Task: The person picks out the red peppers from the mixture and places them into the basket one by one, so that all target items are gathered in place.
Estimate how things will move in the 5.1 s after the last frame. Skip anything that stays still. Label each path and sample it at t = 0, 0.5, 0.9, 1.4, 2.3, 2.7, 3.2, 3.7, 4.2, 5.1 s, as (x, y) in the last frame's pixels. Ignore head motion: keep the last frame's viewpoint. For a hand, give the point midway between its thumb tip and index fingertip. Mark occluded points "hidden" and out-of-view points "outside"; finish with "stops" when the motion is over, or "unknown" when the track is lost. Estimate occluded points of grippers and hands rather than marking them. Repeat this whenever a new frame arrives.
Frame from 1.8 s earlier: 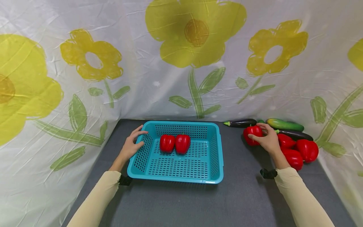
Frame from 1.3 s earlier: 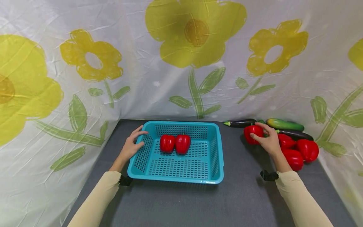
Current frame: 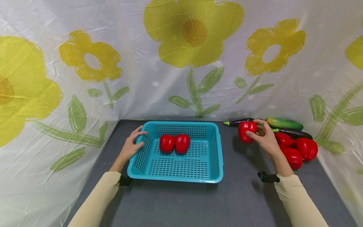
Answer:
red bell pepper: (247, 132) (242, 130) (234, 127) (221, 126) (204, 127) (198, 131) (197, 136) (197, 140) (202, 144) (202, 144)
right hand: (243, 126) (237, 124) (230, 121) (217, 120) (199, 121) (194, 124) (192, 130) (192, 130) (193, 125) (203, 127)

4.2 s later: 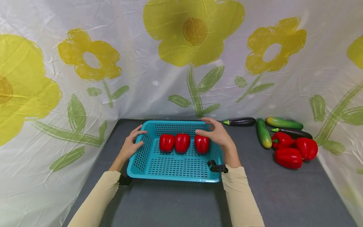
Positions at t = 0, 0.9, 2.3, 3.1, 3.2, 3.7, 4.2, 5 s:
right hand: (193, 125) (203, 126) (226, 134) (251, 141) (254, 141) (270, 143) (284, 144) (294, 149)

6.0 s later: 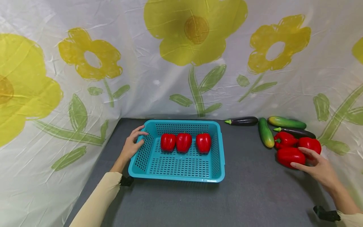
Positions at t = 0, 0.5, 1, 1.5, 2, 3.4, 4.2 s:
red bell pepper: (291, 158) (289, 158) (287, 158) (289, 156) (286, 151) (257, 143) (247, 138)
right hand: (286, 154) (284, 154) (284, 154) (285, 151) (282, 146) (250, 137) (239, 132)

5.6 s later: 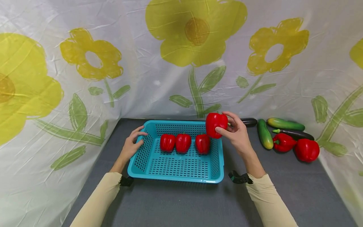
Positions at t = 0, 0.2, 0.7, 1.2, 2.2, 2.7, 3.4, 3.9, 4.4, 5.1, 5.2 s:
red bell pepper: (217, 125) (211, 126) (202, 127) (198, 130) (178, 141) (170, 144) (168, 148) (165, 153) (165, 155) (168, 160) (167, 160)
right hand: (213, 120) (207, 122) (199, 122) (194, 125) (174, 135) (167, 138) (164, 141) (161, 146) (161, 148) (164, 146) (165, 145)

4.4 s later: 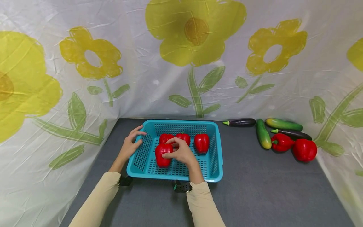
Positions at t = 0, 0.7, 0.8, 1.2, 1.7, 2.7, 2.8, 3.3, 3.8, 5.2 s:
right hand: (160, 148) (163, 145) (165, 144) (175, 140) (187, 137) (217, 138) (219, 138) (229, 144) (249, 147) (270, 135)

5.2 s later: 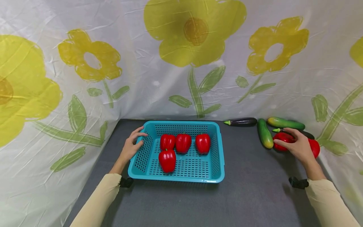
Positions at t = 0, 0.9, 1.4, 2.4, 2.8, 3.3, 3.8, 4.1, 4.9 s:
right hand: (272, 135) (273, 137) (276, 137) (280, 137) (278, 138) (274, 140) (276, 138) (277, 137) (279, 134)

